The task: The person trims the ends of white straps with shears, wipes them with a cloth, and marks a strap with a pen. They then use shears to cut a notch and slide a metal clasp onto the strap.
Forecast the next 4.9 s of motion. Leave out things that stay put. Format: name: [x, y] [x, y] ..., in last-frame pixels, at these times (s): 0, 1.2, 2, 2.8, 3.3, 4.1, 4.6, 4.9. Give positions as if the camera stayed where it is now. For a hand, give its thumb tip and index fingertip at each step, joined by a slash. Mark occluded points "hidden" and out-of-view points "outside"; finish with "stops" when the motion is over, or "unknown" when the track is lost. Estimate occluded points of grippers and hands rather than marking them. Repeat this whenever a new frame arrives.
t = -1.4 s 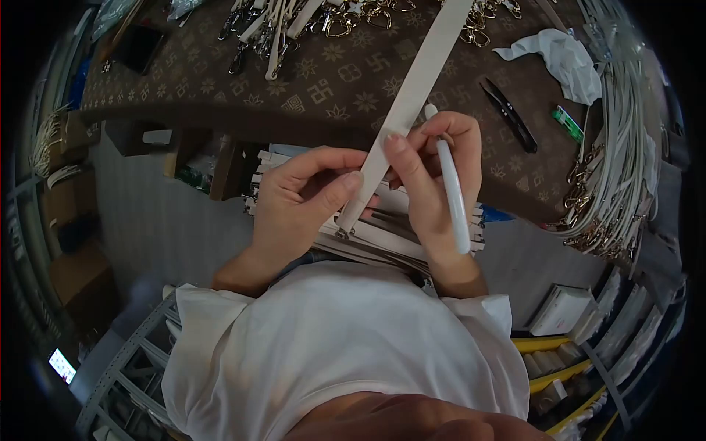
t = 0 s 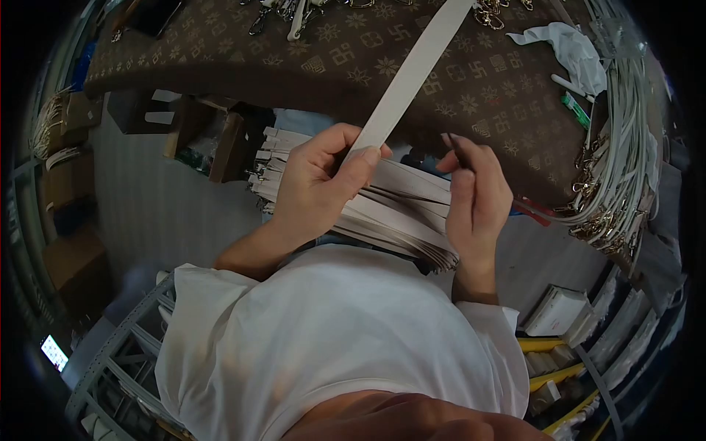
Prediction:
black thread shears: [459, 154] [406, 163] [406, 157] [405, 156] [407, 153] [603, 168] [491, 277] [497, 224]
white strap with metal clasps: [413, 73] [420, 74] [414, 74] [411, 75] [415, 72] [427, 162] [374, 217] hidden
left hand: [371, 154]/[383, 153] [378, 162]/[384, 161] [366, 160]/[378, 146] [366, 161]/[376, 145] [368, 159]/[379, 142] [257, 211]/[261, 212] [288, 205]/[289, 192] outside
right hand: [472, 159]/[456, 143] [404, 180]/[414, 148] [404, 176]/[414, 144] [403, 176]/[412, 146] [403, 173]/[413, 146] [588, 145]/[577, 134] [480, 268]/[471, 281] [471, 206]/[467, 213]

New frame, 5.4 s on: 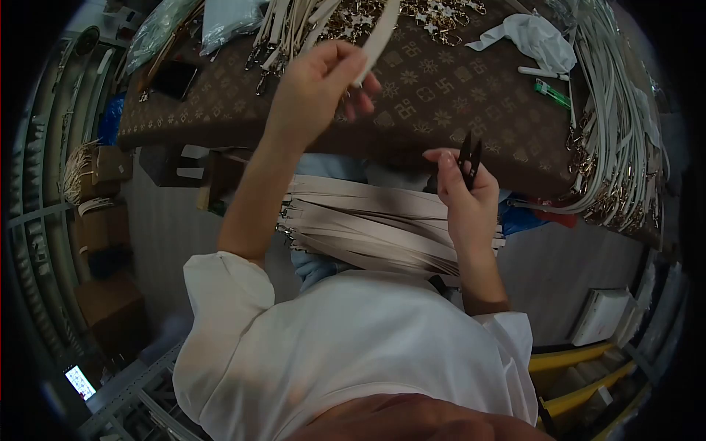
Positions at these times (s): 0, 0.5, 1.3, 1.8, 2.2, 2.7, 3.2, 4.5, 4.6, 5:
black thread shears: [469, 162] [432, 149] [400, 201] [399, 201] [416, 189] [404, 185] [401, 185] [408, 176] [403, 181] [422, 176]
white strap with metal clasps: [385, 26] [405, 118] [389, 130] [389, 131] [388, 131] [389, 128] [389, 126] [396, 134] stops
left hand: [362, 58]/[374, 63] [366, 214]/[386, 210] [368, 206]/[380, 193] [366, 207]/[379, 199] [367, 203]/[382, 193] [366, 204]/[381, 184] [365, 203]/[381, 186] [373, 215]/[376, 206] [374, 221]/[376, 207] [367, 220]/[377, 199]
right hand: [441, 157]/[430, 157] [396, 161]/[397, 164] [400, 213]/[406, 181] [398, 215]/[403, 187] [407, 205]/[415, 178] [402, 199]/[410, 176] [401, 199]/[408, 178] [388, 172]/[387, 178] [386, 180]/[388, 184] [405, 178]/[409, 165]

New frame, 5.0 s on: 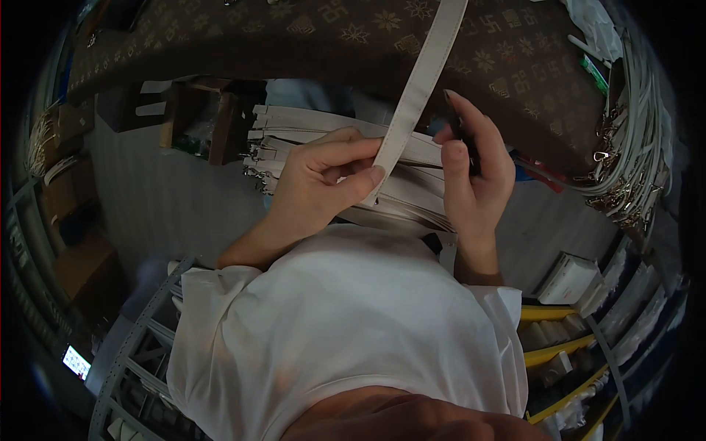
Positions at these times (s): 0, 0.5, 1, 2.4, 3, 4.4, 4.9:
black thread shears: [461, 132] [414, 155] [413, 156] [415, 155] [410, 154] hidden [523, 222]
white strap with metal clasps: [428, 68] [428, 65] [431, 67] [430, 72] [424, 73] [407, 174] hidden
left hand: [375, 177]/[391, 150] [376, 175]/[390, 146] [378, 176]/[394, 152] [378, 176]/[395, 153] [376, 172]/[390, 151] [230, 189]/[233, 177] [273, 90]/[271, 78]
right hand: [440, 131]/[443, 114] [411, 170]/[424, 140] [414, 172]/[425, 142] [420, 170]/[428, 139] [411, 169]/[424, 144] [606, 190]/[594, 178] [508, 211]/[496, 224]

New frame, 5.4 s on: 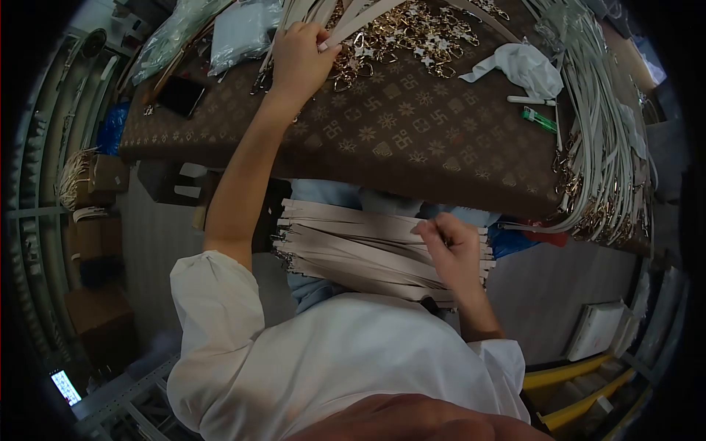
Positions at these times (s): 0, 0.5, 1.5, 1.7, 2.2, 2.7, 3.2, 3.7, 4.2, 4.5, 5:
black thread shears: [442, 235] [405, 171] [388, 211] [386, 213] [385, 212] [386, 212] [402, 199] [389, 200] [389, 199] [391, 200] [394, 193]
white strap with metal clasps: [377, 10] [401, 126] [393, 146] [392, 147] [391, 148] [391, 149] [390, 150] [391, 149] [389, 150] [391, 151] [380, 155]
left hand: [336, 46]/[325, 39] [380, 230]/[378, 215] [363, 216]/[374, 206] [363, 218]/[375, 208] [362, 217]/[375, 207] [364, 216]/[376, 208] [363, 217]/[375, 205] [361, 215]/[372, 192] [361, 217]/[372, 192] [363, 217]/[374, 193] [352, 225]/[373, 228]
right hand: [418, 229]/[417, 233] [372, 186]/[375, 191] [390, 226]/[393, 200] [388, 226]/[391, 200] [387, 224]/[390, 200] [385, 225]/[393, 203] [400, 211]/[409, 189] [390, 213]/[395, 191] [389, 212]/[394, 191] [396, 209]/[397, 190] [369, 199]/[365, 204]

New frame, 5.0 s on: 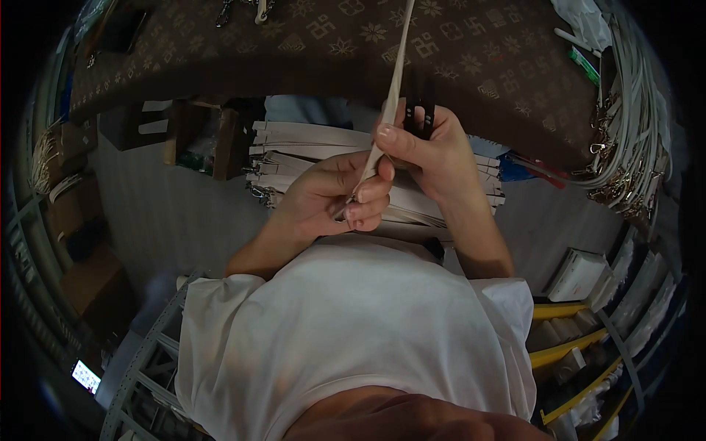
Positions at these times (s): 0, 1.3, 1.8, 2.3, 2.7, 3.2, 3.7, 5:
black thread shears: [418, 121] [398, 164] [400, 163] [417, 129] [440, 61] [427, 55] hidden [478, 110]
white strap with metal clasps: [399, 64] [401, 70] [400, 73] [405, 70] [393, 72] [385, 74] [436, 175] hidden
left hand: [354, 164]/[386, 171] [360, 165]/[374, 166] [362, 164]/[381, 163] [363, 172]/[383, 167] [353, 194]/[368, 195] [352, 203]/[364, 201] [268, 208]/[275, 202] [363, 75]/[379, 65]
right hand: [380, 128]/[372, 133] [398, 179]/[406, 149] [401, 175]/[410, 146] [379, 139]/[380, 135] [400, 68]/[407, 73] [397, 59]/[401, 75] [586, 162]/[583, 175] [449, 105]/[432, 111]

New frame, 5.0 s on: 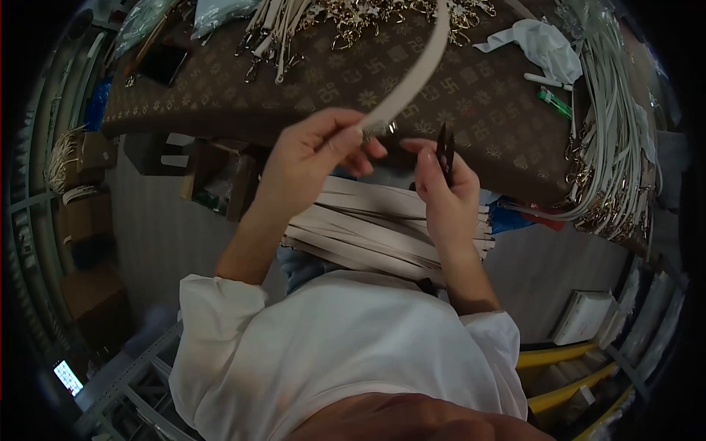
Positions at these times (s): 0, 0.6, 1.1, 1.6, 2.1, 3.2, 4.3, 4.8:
black thread shears: [445, 155] [390, 151] [387, 168] [368, 177] [367, 177] [366, 177] [367, 167] [370, 168]
white strap with metal clasps: [431, 55] [372, 103] [364, 111] [365, 110] stops
left hand: [353, 133]/[367, 125] [359, 197]/[369, 194] [343, 197]/[354, 167] [342, 199]/[356, 170] [340, 200]/[356, 174] [341, 198]/[357, 172] [341, 198]/[352, 160] [342, 200]/[357, 163]
right hand: [421, 154]/[408, 160] [365, 162]/[357, 167] [385, 176]/[395, 144] [373, 193]/[370, 161] [373, 191]/[370, 161] [370, 193]/[371, 162] [372, 182]/[372, 153] [379, 179]/[375, 153]

